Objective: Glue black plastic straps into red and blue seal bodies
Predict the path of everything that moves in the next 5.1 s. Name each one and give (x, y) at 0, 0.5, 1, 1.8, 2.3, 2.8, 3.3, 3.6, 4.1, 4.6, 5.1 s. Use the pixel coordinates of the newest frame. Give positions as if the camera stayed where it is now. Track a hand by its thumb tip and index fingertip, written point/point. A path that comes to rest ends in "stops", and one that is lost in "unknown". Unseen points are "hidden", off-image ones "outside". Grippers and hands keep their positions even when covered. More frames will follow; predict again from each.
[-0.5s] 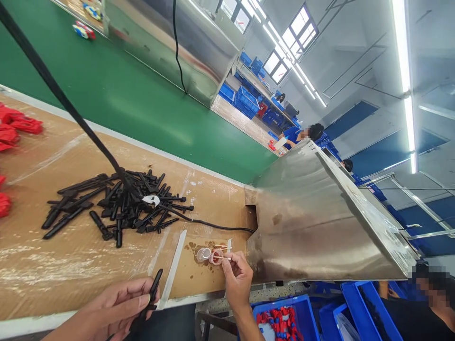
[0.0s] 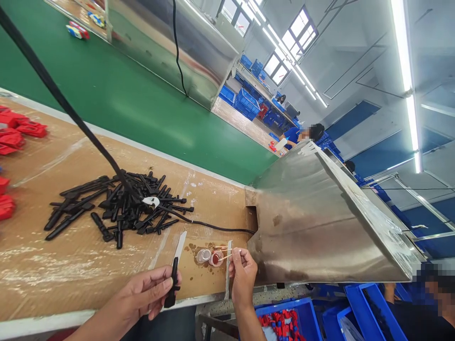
black plastic strap: (173, 282) (186, 274) (186, 281) (183, 286) (181, 284) (177, 284) (178, 282) (184, 279) (182, 280) (177, 283) (173, 281)
wooden glue swab: (227, 256) (234, 263) (208, 295) (191, 309) (225, 272) (222, 254) (230, 252) (226, 273) (201, 295) (191, 302) (181, 310)
left hand: (174, 277)/(177, 288) (191, 271)/(192, 279) (191, 275)/(191, 289) (187, 284)/(188, 297) (185, 279)/(186, 289) (179, 281)/(184, 287) (182, 278)/(185, 284) (184, 276)/(187, 283) (184, 277)/(186, 287) (184, 278)/(185, 293) (177, 277)/(182, 290)
right hand: (235, 248)/(230, 258) (240, 253)/(234, 266) (211, 291)/(205, 296) (197, 314)/(186, 317) (234, 265)/(222, 274) (223, 256)/(214, 257) (235, 246)/(230, 257) (234, 264)/(227, 279) (208, 296)/(199, 300) unknown

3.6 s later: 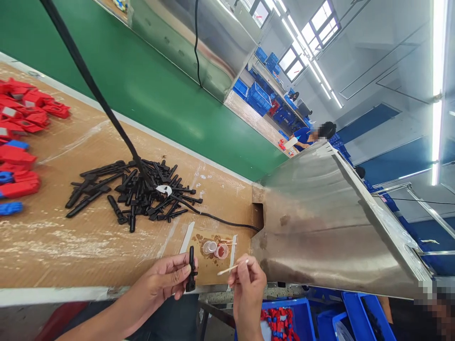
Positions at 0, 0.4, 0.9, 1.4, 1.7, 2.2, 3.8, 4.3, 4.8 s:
black plastic strap: (191, 269) (190, 271) (186, 273) (182, 270) (180, 270) (175, 269) hidden (140, 267) (148, 266)
red and blue seal body: (5, 209) (5, 209) (5, 209) (5, 209) (5, 209) (5, 209) (7, 206) (16, 232) (43, 267)
wooden glue swab: (232, 268) (207, 287) (198, 293) (188, 299) (205, 287) (230, 251) hidden hidden hidden
left hand: (192, 266)/(194, 273) (192, 268)/(193, 277) (193, 270)/(192, 283) (187, 268)/(189, 280) (183, 266)/(185, 276) (175, 267)/(181, 274) (9, 215)/(39, 204) (38, 230)/(28, 237) (68, 252)/(73, 247)
right hand: (240, 260)/(232, 274) (214, 289)/(205, 291) unknown

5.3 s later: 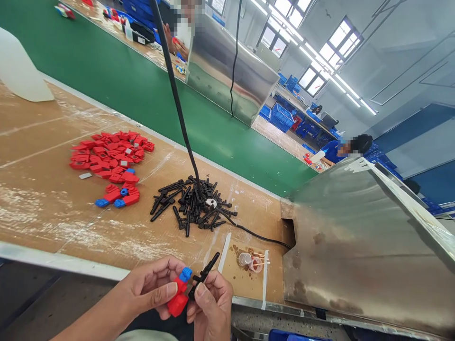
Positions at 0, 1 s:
right hand: (199, 286)/(194, 291) (190, 281)/(186, 294)

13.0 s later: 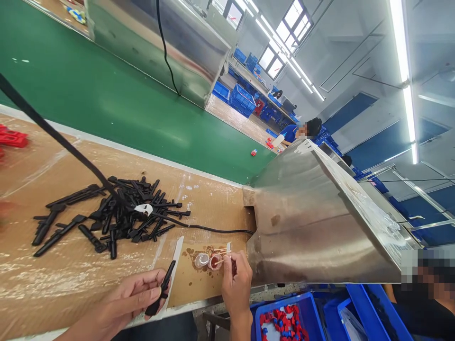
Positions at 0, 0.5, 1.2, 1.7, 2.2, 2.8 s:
wooden glue swab: (224, 259) (224, 260) (230, 261) (201, 291) (189, 298) (177, 307)
black plastic strap: hidden (167, 285) (180, 273) (184, 275) (180, 278) (177, 280)
right hand: (229, 255)/(221, 263) (230, 258)/(219, 262) (241, 255)/(232, 258) (213, 291)/(197, 299) (200, 305)/(186, 306) (179, 323)/(167, 327)

